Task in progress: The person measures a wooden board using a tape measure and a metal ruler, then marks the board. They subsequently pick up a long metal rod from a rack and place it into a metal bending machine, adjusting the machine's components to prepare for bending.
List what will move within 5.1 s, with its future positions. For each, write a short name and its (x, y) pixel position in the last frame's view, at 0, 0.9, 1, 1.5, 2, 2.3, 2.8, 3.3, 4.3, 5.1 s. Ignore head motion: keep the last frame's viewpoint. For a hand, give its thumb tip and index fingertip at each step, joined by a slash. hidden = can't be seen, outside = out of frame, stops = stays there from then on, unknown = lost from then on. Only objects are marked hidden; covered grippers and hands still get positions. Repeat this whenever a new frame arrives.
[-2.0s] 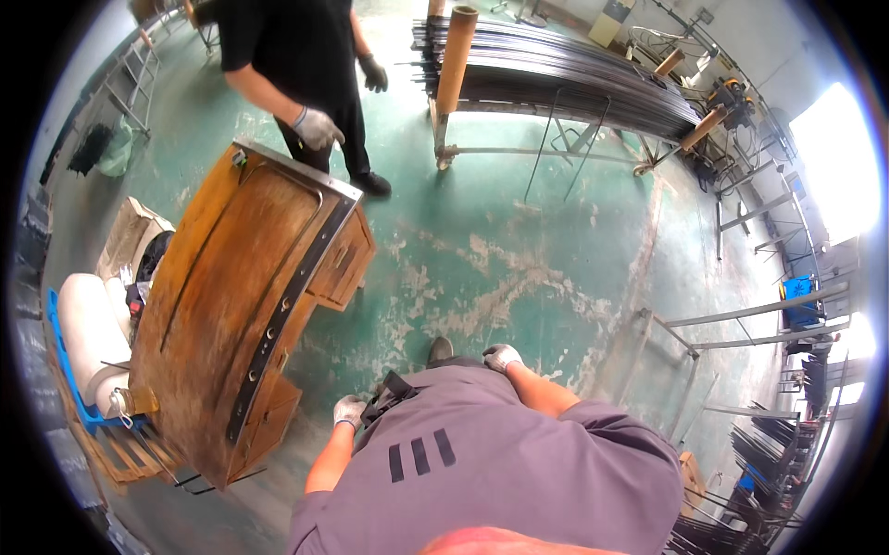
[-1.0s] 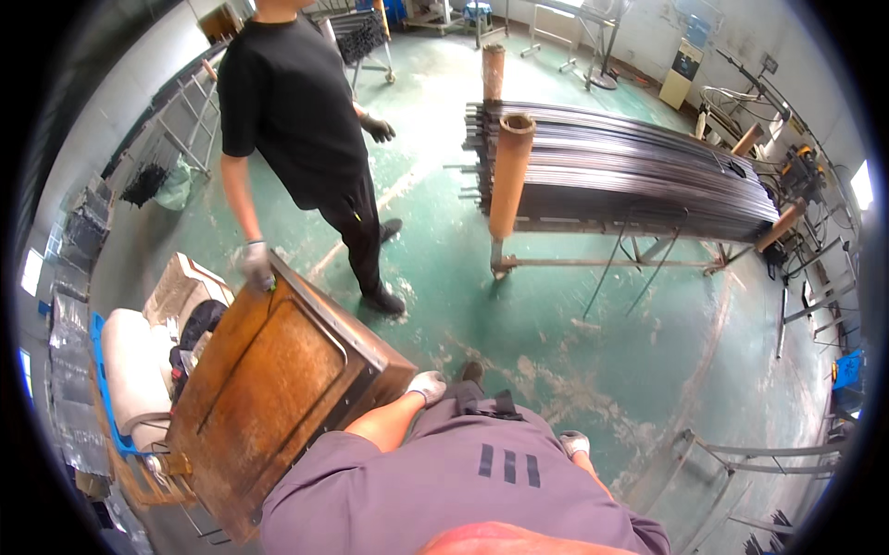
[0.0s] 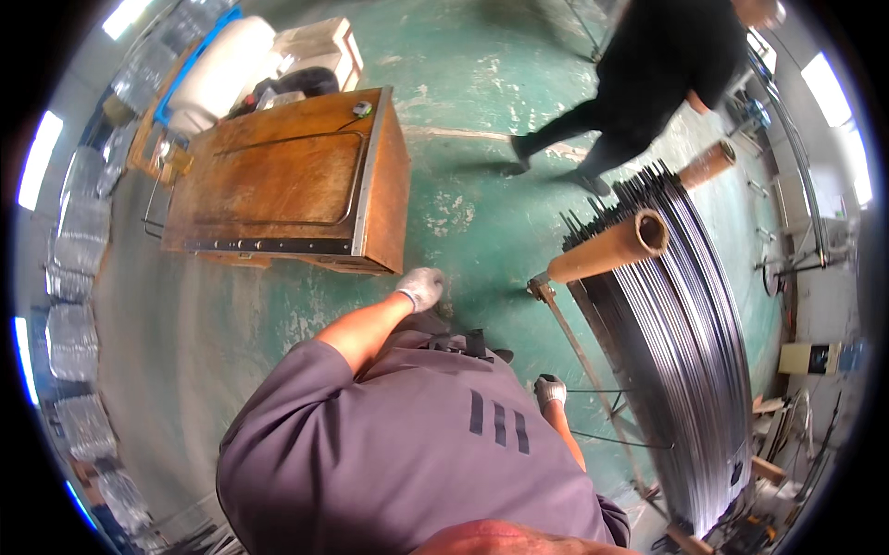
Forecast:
green and silver tape measure: (361, 110) (361, 110) (361, 110) (361, 110) (361, 110) (364, 115) (341, 124) (323, 160) (307, 178) (325, 182)
left hand: (439, 283)/(440, 282) (357, 225)/(354, 227) (358, 221)/(356, 225) (378, 223)/(371, 228) (375, 229)/(372, 230) (385, 219)/(382, 220) (355, 164)/(347, 173) (344, 165)/(326, 180) (326, 172)/(300, 200) (341, 194)/(331, 210)
right hand: (540, 378)/(537, 375) (375, 155)/(372, 152) (369, 148)/(366, 142) (373, 148)/(365, 145) (374, 140)/(364, 130) (373, 124)/(360, 121) (351, 129)/(339, 134) (314, 168)/(330, 185) (309, 178)/(312, 202) (332, 183)/(329, 189)

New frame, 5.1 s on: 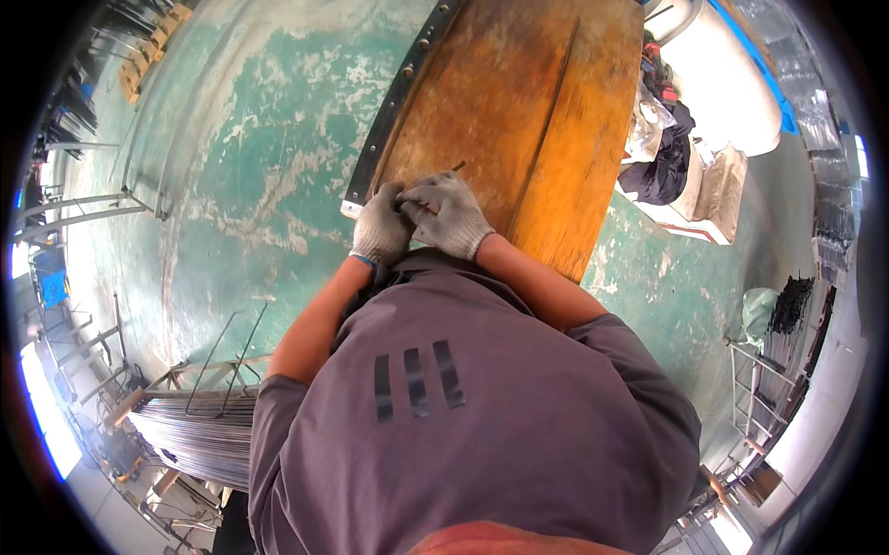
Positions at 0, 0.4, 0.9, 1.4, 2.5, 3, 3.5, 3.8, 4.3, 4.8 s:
green and silver tape measure: (403, 204) (405, 206) (336, 277) (314, 334) (334, 288) (338, 286) (339, 282) (340, 281) (345, 284) (348, 281)
U-shaped bent metal rod: (545, 135) (545, 135) (545, 135) (545, 135) (544, 121) (548, 114) (548, 113) (550, 114) (536, 125) (525, 120)
left hand: (410, 208)/(400, 185) (415, 222)/(409, 199) (344, 277)/(340, 281) (320, 329)/(322, 331) (338, 281)/(337, 284) (343, 281)/(343, 284) (345, 277)/(344, 281) (346, 276)/(344, 280) (349, 276)/(348, 280) (353, 276)/(353, 280)
right hand: (406, 210)/(406, 200) (406, 205)/(413, 201) (574, 58)/(566, 60) (561, 46)/(568, 51) (424, 234)/(423, 232) stops

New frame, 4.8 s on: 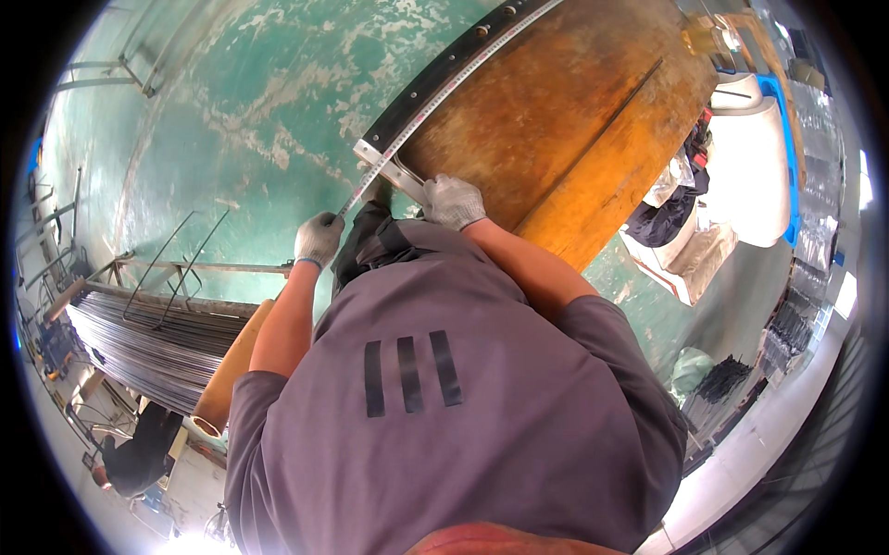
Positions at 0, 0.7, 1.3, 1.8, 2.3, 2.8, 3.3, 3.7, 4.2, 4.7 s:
green and silver tape measure: (332, 222) (334, 220) (347, 231) (392, 245) (419, 282) (422, 287) (414, 293) (423, 292) stops
U-shaped bent metal rod: (590, 144) (591, 145) (599, 166) (605, 186) (605, 186) (568, 164) (566, 155) (567, 155) (568, 159) (561, 176)
left hand: (340, 219)/(336, 222) (341, 218)/(338, 220) (356, 227)/(353, 227) (402, 247)/(396, 246) (430, 282)/(420, 278) (432, 284)/(423, 280) (423, 288)/(415, 286) (431, 289)/(423, 288) stops
right hand: (430, 199)/(433, 193) (432, 199)/(433, 195) (418, 205)/(424, 196) (534, 208)/(551, 198) (559, 205)/(568, 197) (428, 209)/(426, 200) (414, 211)/(411, 198) (412, 209)/(410, 198) (415, 209)/(413, 198) (417, 202)/(413, 200)

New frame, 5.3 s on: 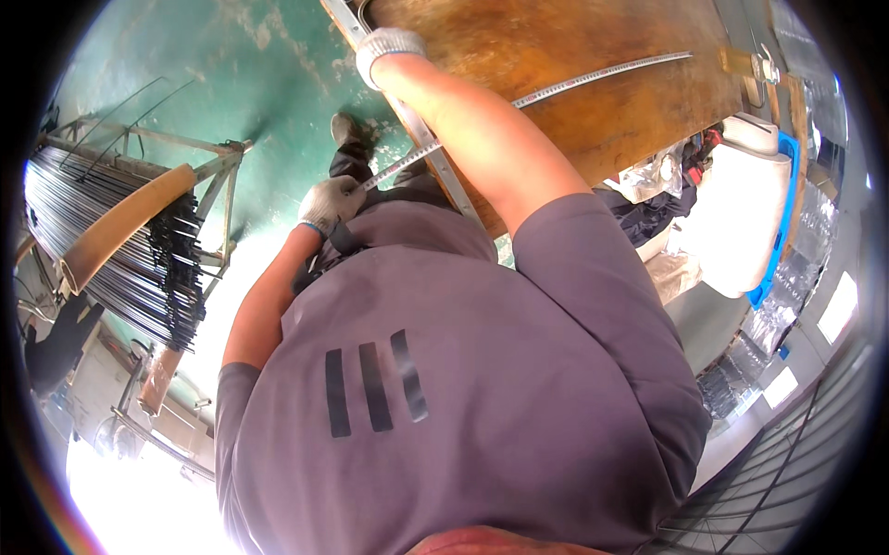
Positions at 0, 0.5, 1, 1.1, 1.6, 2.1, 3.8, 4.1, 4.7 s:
green and silver tape measure: (353, 191) (354, 190) (355, 189) (355, 190) (349, 183) (297, 126) (270, 79) stops
U-shaped bent metal rod: (556, 94) (558, 96) (560, 96) (560, 95) (575, 88) (588, 68) stops
left hand: (361, 191)/(359, 188) (363, 192)/(359, 188) (363, 191)/(359, 188) (364, 192)/(360, 189) (359, 183)/(356, 180) (307, 127)/(303, 128) (280, 77)/(274, 88) stops
right hand: (375, 62)/(374, 57) (357, 63)/(373, 55) (359, 63)/(373, 56) (370, 63)/(375, 57) (374, 61)/(376, 55) (418, 72)/(428, 71) (371, 75)/(386, 59) stops

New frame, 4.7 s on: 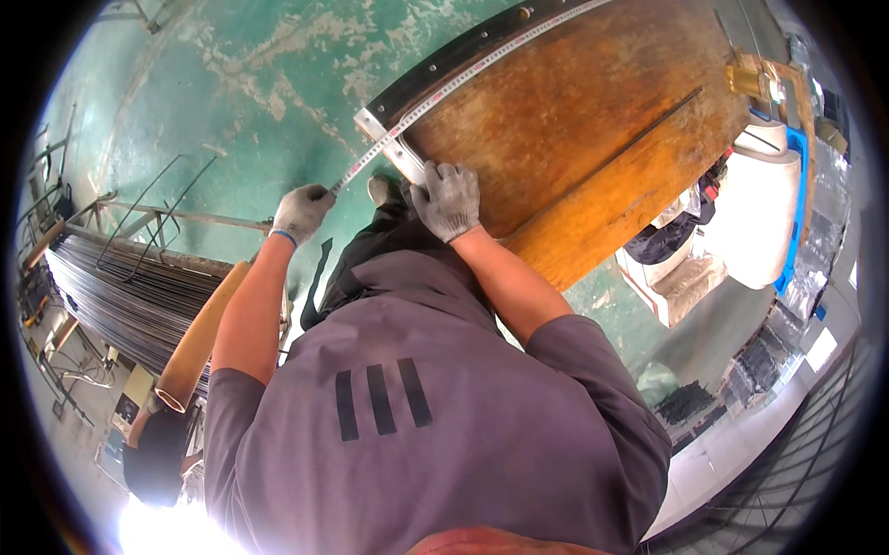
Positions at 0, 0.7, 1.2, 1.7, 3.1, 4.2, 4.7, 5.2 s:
green and silver tape measure: (322, 196) (333, 215) (340, 282) (348, 305) (352, 303) (249, 147) (259, 146) (288, 46)
left hand: (333, 197)/(327, 202) (339, 219)/(341, 216) (336, 277)/(340, 274) (346, 301)/(350, 297) (354, 294)/(354, 294) (255, 138)/(255, 138) (268, 129)/(268, 133) (313, 26)/(312, 34)
right hand: (418, 189)/(430, 164) (424, 181)/(434, 170) (433, 170)/(445, 155) (425, 167)/(440, 152) (416, 174)/(435, 158) (474, 212)/(497, 216) (476, 193)/(499, 195) (467, 111)/(493, 117)

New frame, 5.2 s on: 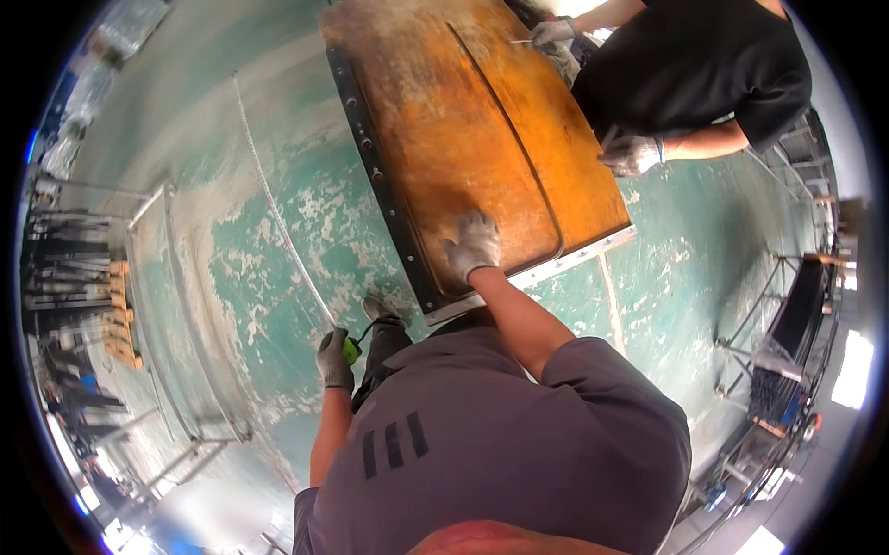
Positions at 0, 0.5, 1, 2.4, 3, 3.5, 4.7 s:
green and silver tape measure: (347, 350) (265, 285) (247, 226) (290, 105) stops
left hand: (340, 328)/(346, 330) (264, 266)/(270, 270) (253, 205)/(257, 212) (297, 102)/(296, 110) (296, 96)/(292, 103) stops
right hand: (451, 241)/(461, 221) (452, 231)/(469, 218) (437, 165)/(452, 162) (461, 87)/(488, 77) (468, 67)/(501, 63) stops

